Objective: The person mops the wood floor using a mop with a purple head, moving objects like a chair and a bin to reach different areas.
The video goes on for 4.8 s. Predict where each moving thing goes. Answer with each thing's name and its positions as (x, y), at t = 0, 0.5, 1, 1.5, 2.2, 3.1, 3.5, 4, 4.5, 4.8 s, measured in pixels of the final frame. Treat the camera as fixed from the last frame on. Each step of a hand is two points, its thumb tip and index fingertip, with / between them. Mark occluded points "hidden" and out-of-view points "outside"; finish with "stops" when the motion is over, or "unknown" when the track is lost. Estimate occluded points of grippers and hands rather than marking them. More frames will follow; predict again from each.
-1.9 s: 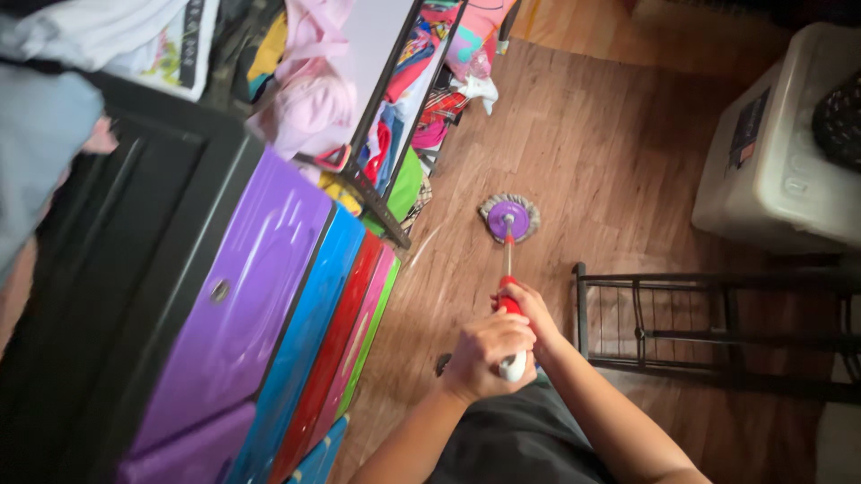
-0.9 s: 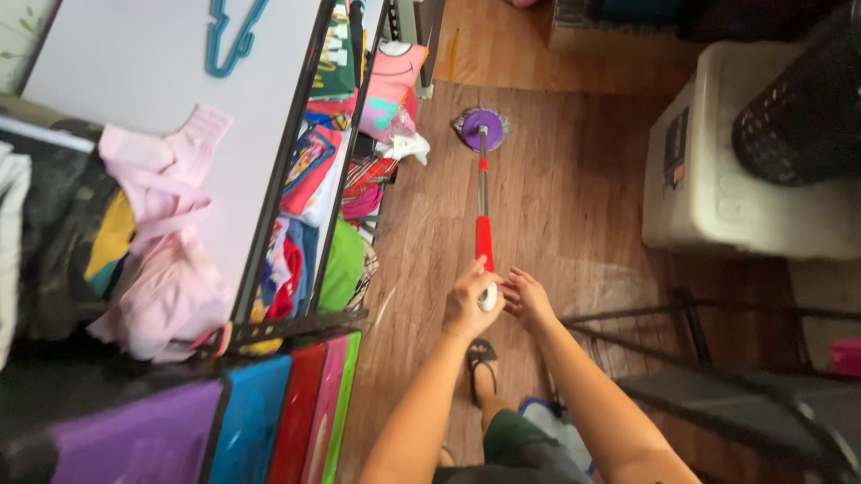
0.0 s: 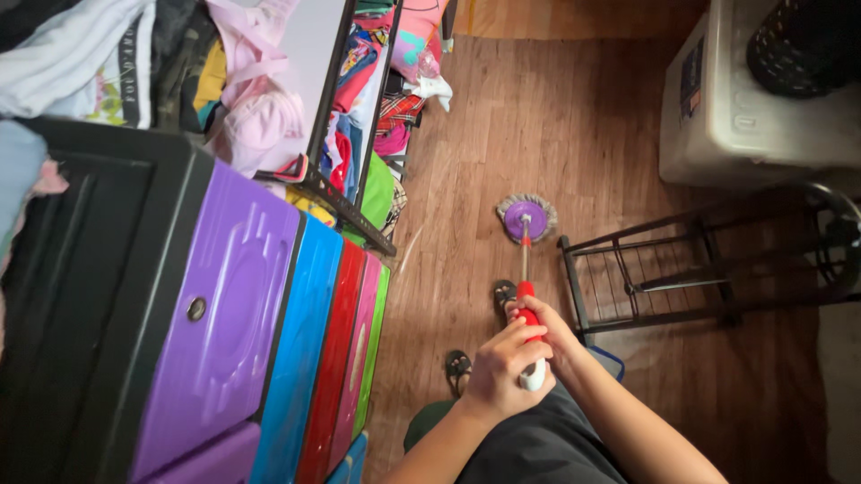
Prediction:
spin mop with purple head and red handle: (525, 276) (562, 135) (563, 110) (474, 257) (382, 266) (357, 238) (393, 264) (376, 290) (363, 228) (359, 241)
left hand: (549, 368)/(546, 353) (587, 194)/(584, 180) (580, 173)/(580, 158) (477, 336)/(474, 322) (369, 311)/(330, 283) (406, 228)/(385, 210) (466, 255)/(462, 234) (423, 292)/(422, 284) (396, 271)/(385, 259) (403, 264)/(381, 244)
right hand: (517, 300)/(517, 307) (552, 166)/(543, 175) (559, 153)/(558, 154) (473, 277)/(467, 266) (382, 260)/(377, 239) (395, 222)/(386, 179) (486, 245)/(498, 215) (370, 300)/(356, 254) (310, 206)/(314, 174) (330, 212)/(341, 197)

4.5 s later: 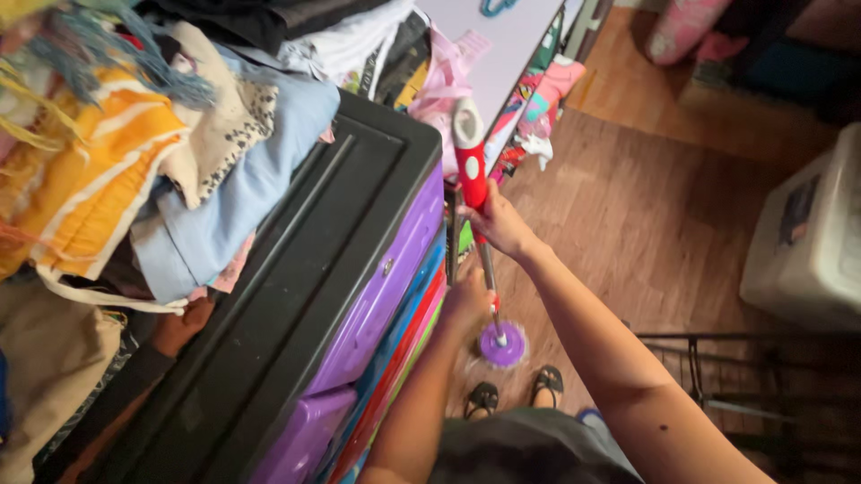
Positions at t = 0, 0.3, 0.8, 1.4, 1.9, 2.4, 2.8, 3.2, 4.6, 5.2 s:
spin mop with purple head and red handle: (483, 245) (465, 256) (463, 249) stops
black metal wheeled clothes rack: (747, 397) (747, 397) (747, 397) outside outside (831, 337) (749, 273) (731, 242) (671, 84) (693, 40)
left hand: (488, 294)/(478, 280) (498, 290)/(481, 265) (553, 299)/(548, 274) (857, 379)/outside outside (807, 350)/(823, 343) (716, 336)/(730, 317) (715, 300)/(716, 280) (691, 87)/(692, 73) (675, 22)/(669, 14)
right hand: (457, 210)/(468, 185) (446, 223)/(459, 213) (569, 256)/(578, 234) outside outside (818, 429)/(846, 431) (767, 390)/(776, 380) (774, 334)/(771, 335) (732, 123)/(737, 117) (719, 68)/(726, 57)

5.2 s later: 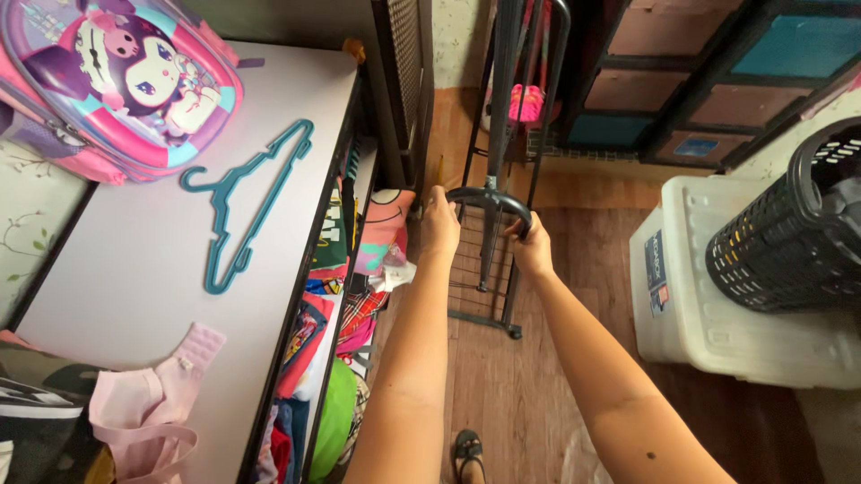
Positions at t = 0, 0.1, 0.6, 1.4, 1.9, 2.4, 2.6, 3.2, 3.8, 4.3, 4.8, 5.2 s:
spin mop with purple head and red handle: outside outside outside outside outside outside outside outside (696, 403) outside outside outside
black metal wheeled clothes rack: (500, 155) (500, 152) (474, 236) stops
left hand: (453, 202)/(443, 195) (452, 206)/(443, 191) (455, 409)/(443, 390) outside outside outside outside outside outside/(699, 467) outside outside outside
right hand: (515, 236)/(515, 228) (514, 232)/(515, 228) (511, 347)/(510, 330) outside outside outside outside outside (682, 463)/(663, 460) outside outside outside

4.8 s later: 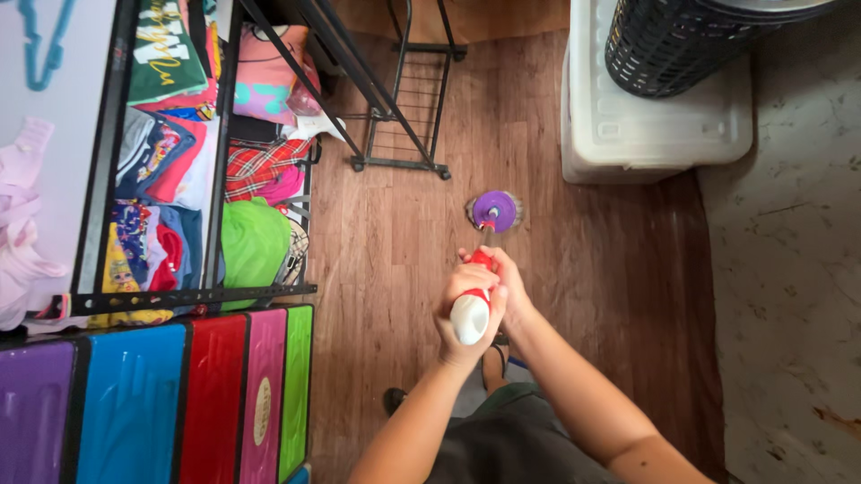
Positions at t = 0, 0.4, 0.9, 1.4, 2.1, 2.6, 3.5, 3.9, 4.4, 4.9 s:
spin mop with purple head and red handle: (482, 253) (487, 270) (494, 219) (501, 237) (515, 202) (521, 386) (582, 448) (666, 406) (794, 446) (784, 375)
left hand: (508, 290)/(492, 288) (500, 335)/(475, 327) (499, 294)/(496, 287) (526, 317)/(516, 312) (532, 285)/(528, 276) outside outside outside outside outside
right hand: (481, 247)/(466, 256) (470, 273)/(467, 275) (483, 246)/(489, 237) (492, 271)/(499, 265) (510, 230)/(514, 231) (516, 378)/(513, 388) (560, 440)/(559, 448) (627, 404)/(634, 390) (730, 435)/(738, 445) (715, 365)/(720, 364)

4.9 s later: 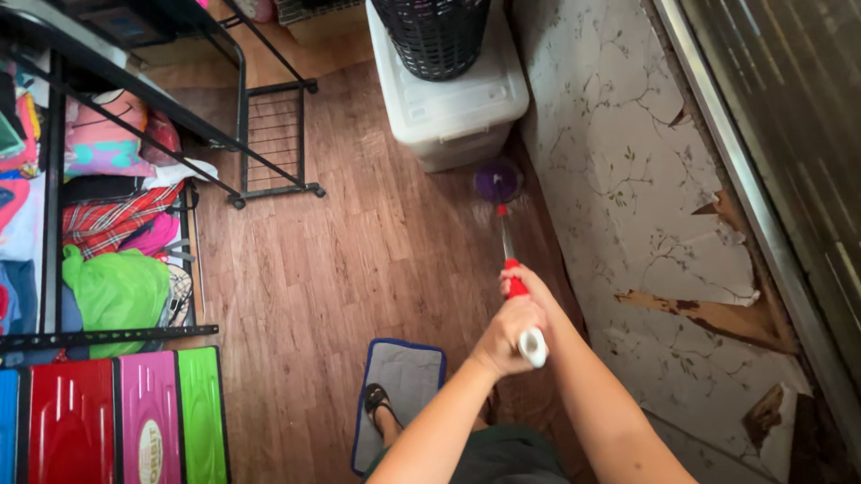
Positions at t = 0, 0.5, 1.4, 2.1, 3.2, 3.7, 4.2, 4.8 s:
spin mop with purple head and red handle: (510, 253) (450, 321) (485, 367) (497, 273) (479, 339) outside outside outside
left hand: (546, 344)/(539, 334) (513, 394)/(500, 391) (493, 457)/(483, 452) (516, 364)/(512, 354) (406, 394)/(415, 383) outside outside outside
right hand: (501, 273)/(507, 271) (457, 320)/(464, 324) (479, 354)/(490, 367) (487, 282)/(493, 280) (451, 335)/(458, 340) (506, 483)/outside outside outside

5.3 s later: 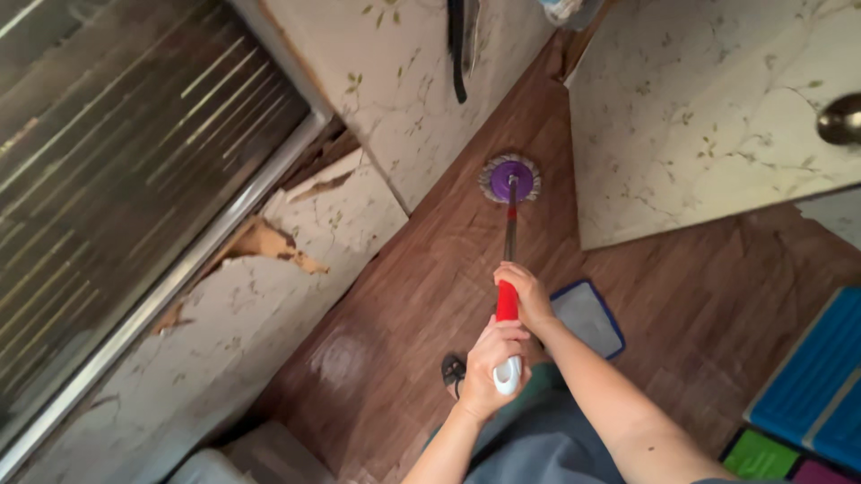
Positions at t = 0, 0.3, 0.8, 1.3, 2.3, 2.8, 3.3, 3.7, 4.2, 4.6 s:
spin mop with purple head and red handle: (509, 262) (541, 189) (605, 190) (619, 166) (583, 399) (669, 291) (734, 243) (697, 166) (607, 285) (528, 465)
left hand: (525, 360)/(523, 352) (552, 273)/(549, 260) (650, 260)/(653, 244) (642, 236)/(641, 220) outside (720, 360)/(727, 352) (847, 327)/(849, 320) (762, 225)/(762, 212) (692, 361)/(690, 354) outside
right hand: (503, 289)/(500, 282) (524, 240)/(526, 209) (583, 233)/(576, 224) (597, 208)/(593, 194) (558, 414)/(562, 412) (647, 325)/(648, 309) (697, 273)/(704, 264) (668, 195)/(666, 182) (574, 301)/(577, 296) (522, 454)/(516, 454)

